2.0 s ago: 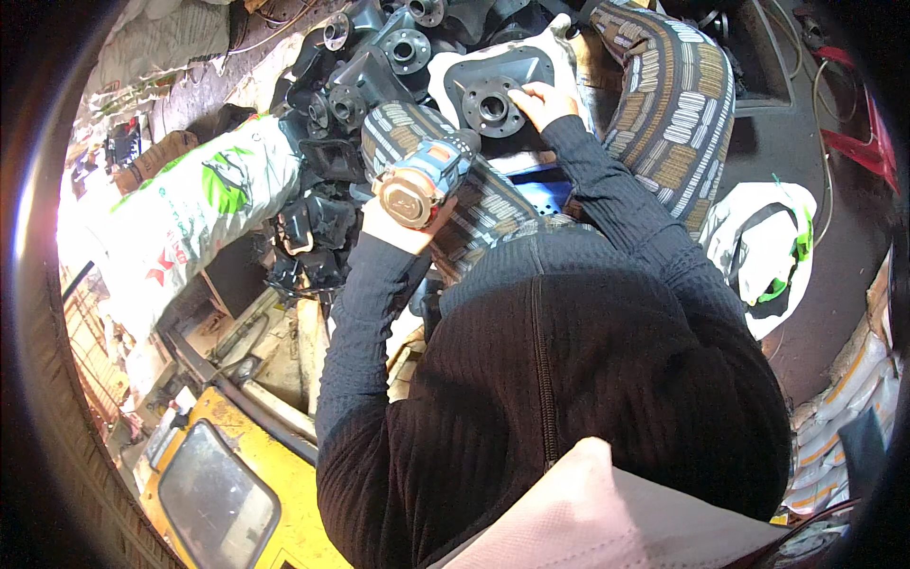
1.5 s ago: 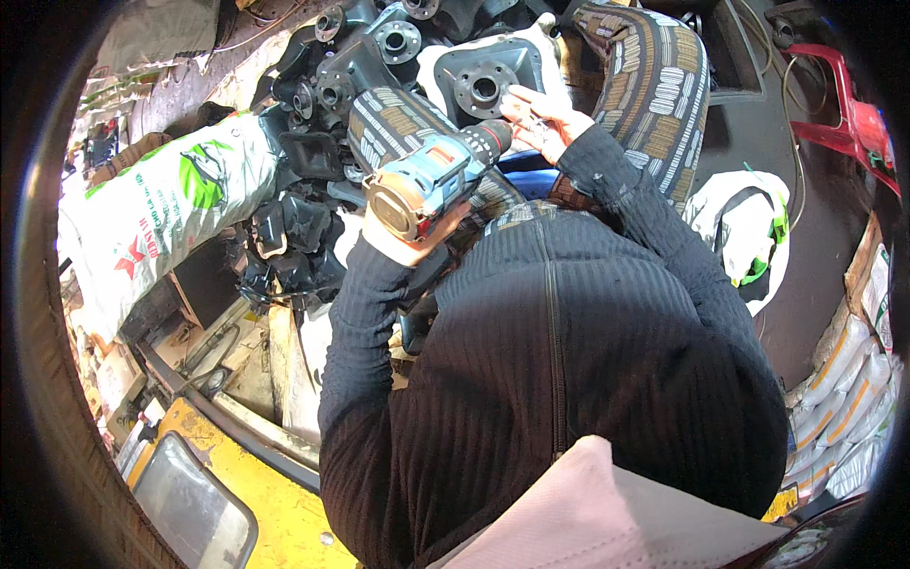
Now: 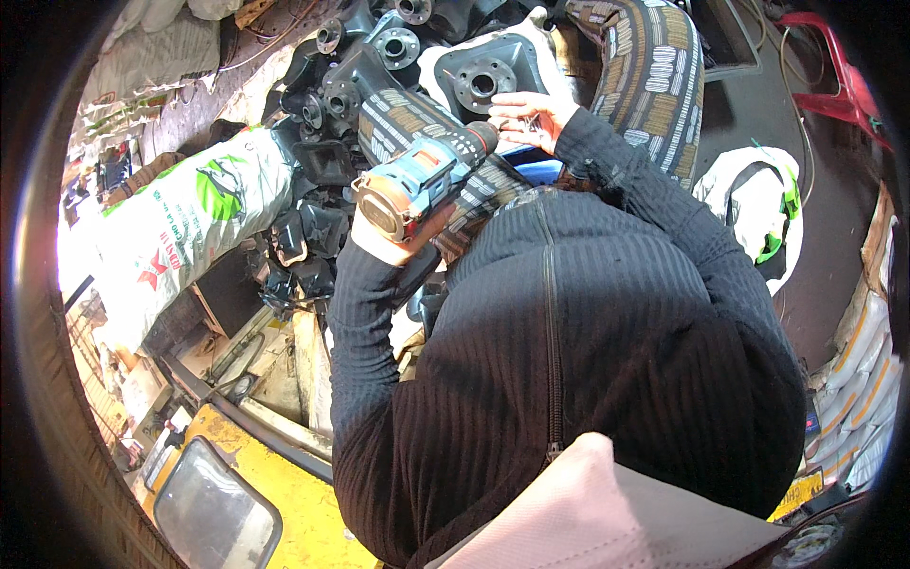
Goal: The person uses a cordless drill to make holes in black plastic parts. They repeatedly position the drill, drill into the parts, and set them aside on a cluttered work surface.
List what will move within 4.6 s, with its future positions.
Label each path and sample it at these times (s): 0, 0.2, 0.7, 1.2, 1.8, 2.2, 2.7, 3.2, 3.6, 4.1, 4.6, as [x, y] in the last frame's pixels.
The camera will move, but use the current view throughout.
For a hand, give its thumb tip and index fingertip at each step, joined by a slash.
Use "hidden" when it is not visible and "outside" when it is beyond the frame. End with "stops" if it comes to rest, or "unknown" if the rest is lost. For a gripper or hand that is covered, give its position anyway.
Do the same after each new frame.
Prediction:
blue cordless drill: [419, 179] [428, 177] [422, 177] [417, 173] [426, 106] [433, 99] [440, 99] [426, 118] [456, 167] [450, 171] [435, 159]
left hand: [444, 214]/[434, 173] [449, 214]/[442, 172] [444, 213]/[434, 171] [442, 204]/[436, 171] [443, 137]/[423, 96] [443, 122]/[433, 93] [452, 116]/[451, 96] [459, 150]/[447, 110] [487, 201]/[479, 158] [475, 199]/[478, 172] [464, 190]/[462, 157]
right hand: [518, 102]/[496, 101] [514, 102]/[493, 97] [531, 88]/[513, 94] [506, 105]/[501, 114] [524, 77]/[520, 83] [497, 93]/[503, 95] [497, 98]/[502, 101] [529, 87]/[519, 71] [542, 89]/[526, 70] [539, 101]/[513, 88] [532, 97]/[519, 99]

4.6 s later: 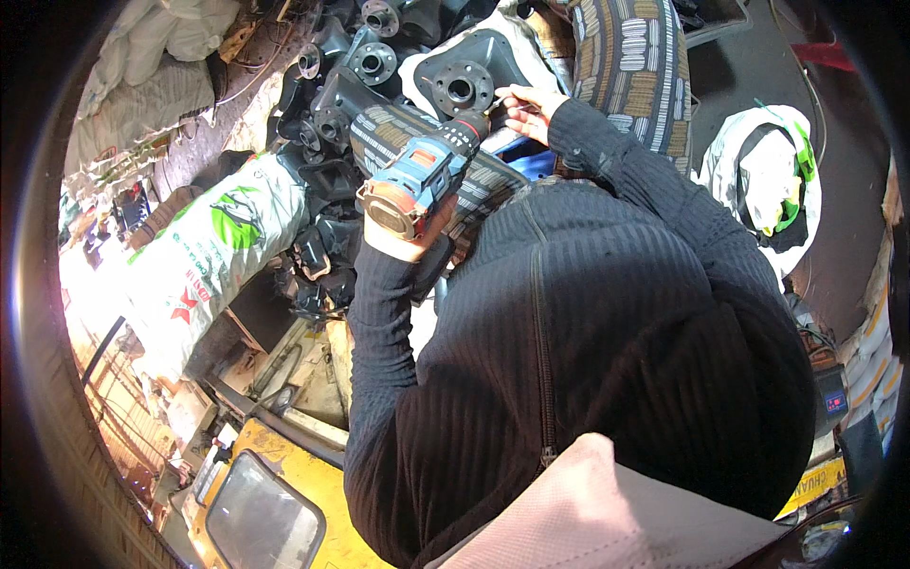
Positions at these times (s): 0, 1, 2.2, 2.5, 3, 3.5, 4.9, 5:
blue cordless drill: [418, 178] [448, 170] [438, 177] [431, 172] [428, 185] [419, 188] [422, 186] [406, 175]
left hand: [451, 203]/[443, 171] [470, 167]/[450, 137] [462, 210]/[445, 182] [466, 203]/[445, 169] [449, 215]/[432, 192] [441, 214]/[428, 189] [425, 185]/[414, 154] [418, 193]/[403, 159]
right hand: [514, 92]/[501, 95] [482, 86]/[486, 97] [502, 87]/[480, 94] [484, 106]/[473, 118] [488, 91]/[485, 89] [479, 85]/[466, 93] [459, 87]/[446, 95] [479, 82]/[466, 90]

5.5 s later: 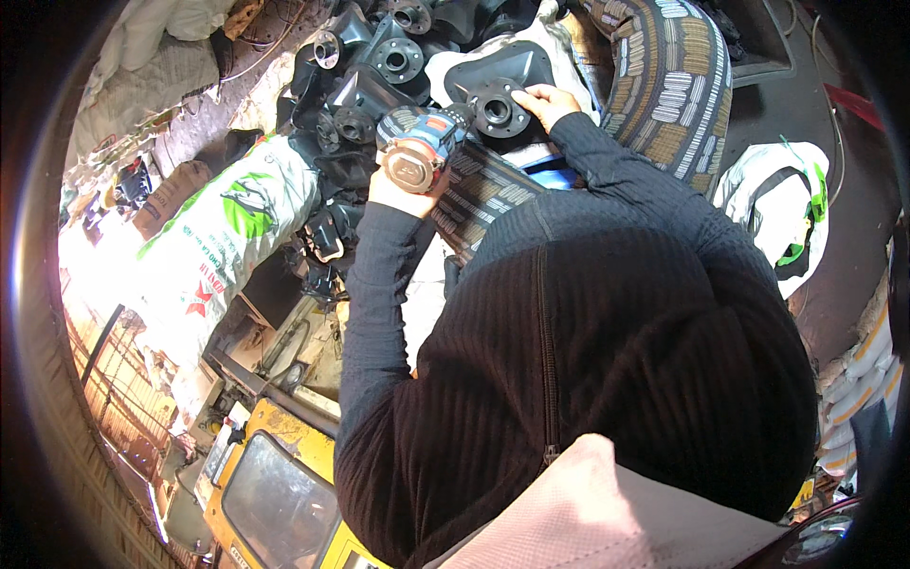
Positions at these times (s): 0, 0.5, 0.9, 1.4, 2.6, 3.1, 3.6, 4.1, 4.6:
blue cordless drill: [422, 149] [428, 158] [422, 138] [502, 233] stops
black plastic horn with flange: [499, 85] [499, 97] [498, 86] [465, 21] outside stops
black plastic horn: hidden hidden hidden hidden hidden [493, 252] [494, 252] [340, 264] [520, 100]
left hand: [446, 174]/[422, 146] [443, 180]/[439, 141] [447, 164]/[423, 133] [460, 238]/[414, 201] [474, 210]/[462, 205] [532, 231]/[516, 225] [517, 236]/[513, 230] [338, 278]/[329, 275] [506, 112]/[494, 105]
right hand: [514, 98]/[522, 98] [515, 114]/[517, 113] [511, 98]/[515, 97] [474, 62]/[475, 56] [402, 467]/[407, 463] [390, 246]/[395, 250] [646, 70]/[611, 62] [752, 89]/[746, 51] [691, 31]/[695, 20]

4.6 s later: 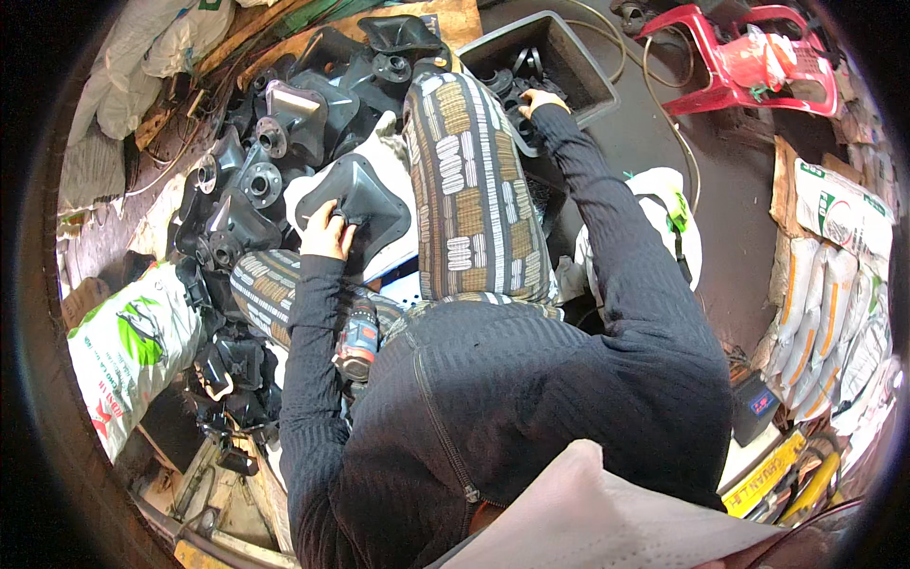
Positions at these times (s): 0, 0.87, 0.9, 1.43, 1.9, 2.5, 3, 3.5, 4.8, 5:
blue cordless drill: [357, 341] [357, 341] [357, 341] [365, 334] [299, 351] [315, 341] [290, 349] [292, 354] [249, 256] [247, 257]
black plastic horn: [353, 208] [328, 270] [325, 266] [328, 249] [311, 254] [311, 254] [311, 254] [311, 254] [341, 211] [342, 209]
round black flange with holes: [525, 105] [342, 221] [342, 220] [342, 211] [333, 228] stops
left hand: [353, 227]/[341, 222] [316, 233]/[307, 222] [304, 234]/[296, 225] [364, 371]/[334, 330] [323, 374]/[292, 346] [341, 362]/[330, 342] [318, 365]/[306, 346] [315, 365]/[303, 349] [276, 287]/[266, 274] [275, 288]/[267, 278]
right hand: [522, 110]/[526, 98] [352, 210]/[374, 180] [344, 219]/[367, 187] [342, 206]/[368, 176] [329, 175]/[327, 170] [362, 200]/[341, 192] [350, 234]/[341, 248] [340, 244]/[334, 253] [335, 207]/[346, 213] [334, 206]/[345, 213]

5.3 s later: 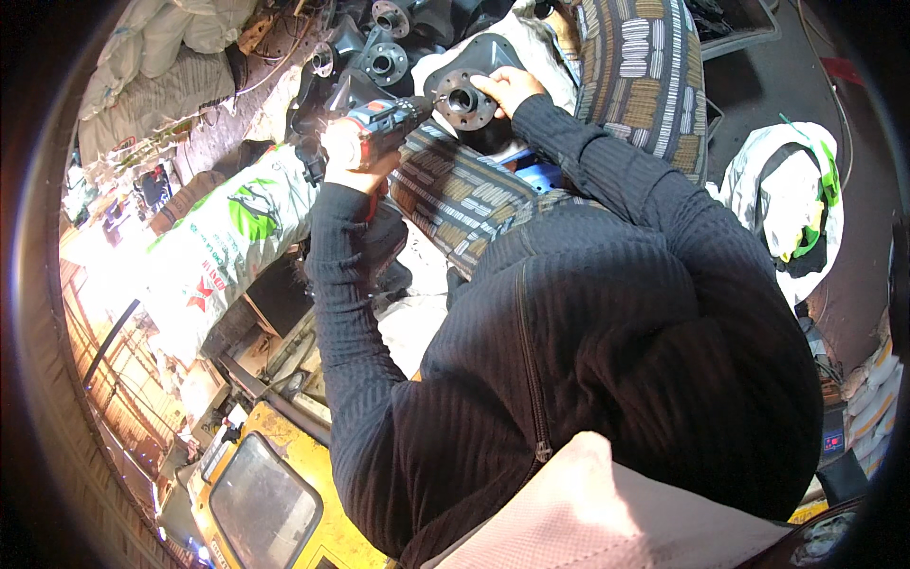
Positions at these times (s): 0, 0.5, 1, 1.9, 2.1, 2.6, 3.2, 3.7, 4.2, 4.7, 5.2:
blue cordless drill: [371, 129] [369, 133] [390, 134] [434, 191] [446, 193] [418, 186] [436, 202] [418, 186] [409, 175] [409, 137] [420, 120]
black plastic horn: [478, 81] [476, 81] [470, 76] [460, 89] [460, 89] [460, 89] [460, 89] [468, 82] [459, 81] [461, 74] [471, 68]
left hand: [392, 158]/[382, 128] [390, 159]/[384, 143] [397, 156]/[400, 125] [463, 219]/[452, 183] [470, 223]/[465, 186] [450, 209]/[439, 182] [458, 223]/[449, 193] [436, 200]/[432, 178] [431, 189]/[424, 164] [427, 165]/[416, 134] [418, 149]/[409, 126]
right hand: [471, 81]/[485, 89] [467, 83]/[481, 91] [479, 91]/[495, 98] [521, 65]/[502, 61] [518, 74]/[502, 64] [494, 109]/[480, 111] [500, 117]/[491, 121] [503, 68]/[507, 76] [489, 77]/[500, 86] [487, 79]/[495, 88] [486, 85]/[493, 92]

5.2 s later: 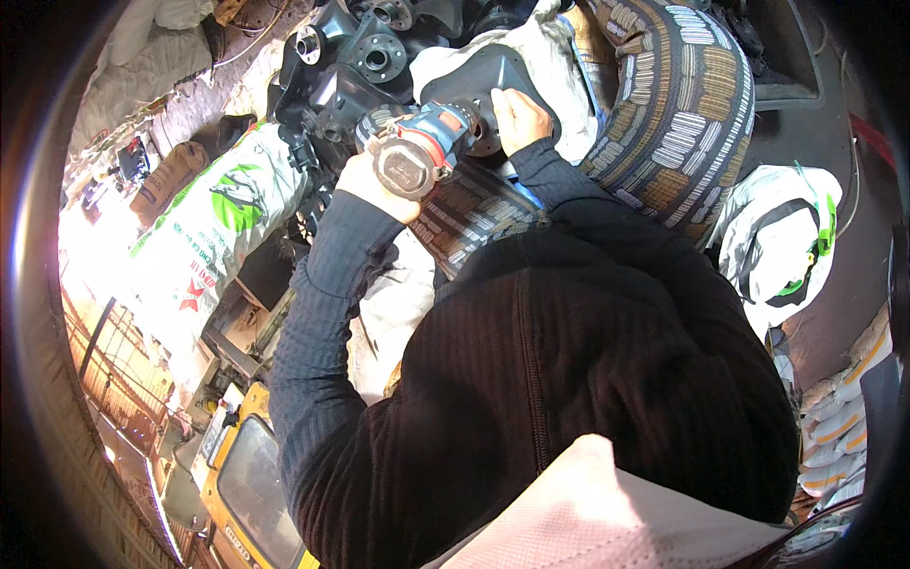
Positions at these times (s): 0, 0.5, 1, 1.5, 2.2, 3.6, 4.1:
blue cordless drill: [424, 147] [411, 122] [458, 233] [455, 236] [438, 215] [408, 184] hidden
black plastic horn: [483, 85] [480, 91] [475, 111] [475, 111] [475, 111] [486, 95] [490, 106]
left hand: [421, 181]/[412, 151] [427, 163]/[409, 124] [478, 258]/[473, 234] [477, 257]/[473, 231] [460, 239]/[436, 205] [436, 214]/[421, 174] unknown
right hand: [496, 98]/[502, 105] [490, 91]/[498, 98] [534, 109]/[521, 90] [516, 115]/[509, 96] [530, 123]/[517, 123] [504, 132]/[504, 110] [676, 133]/[682, 120]

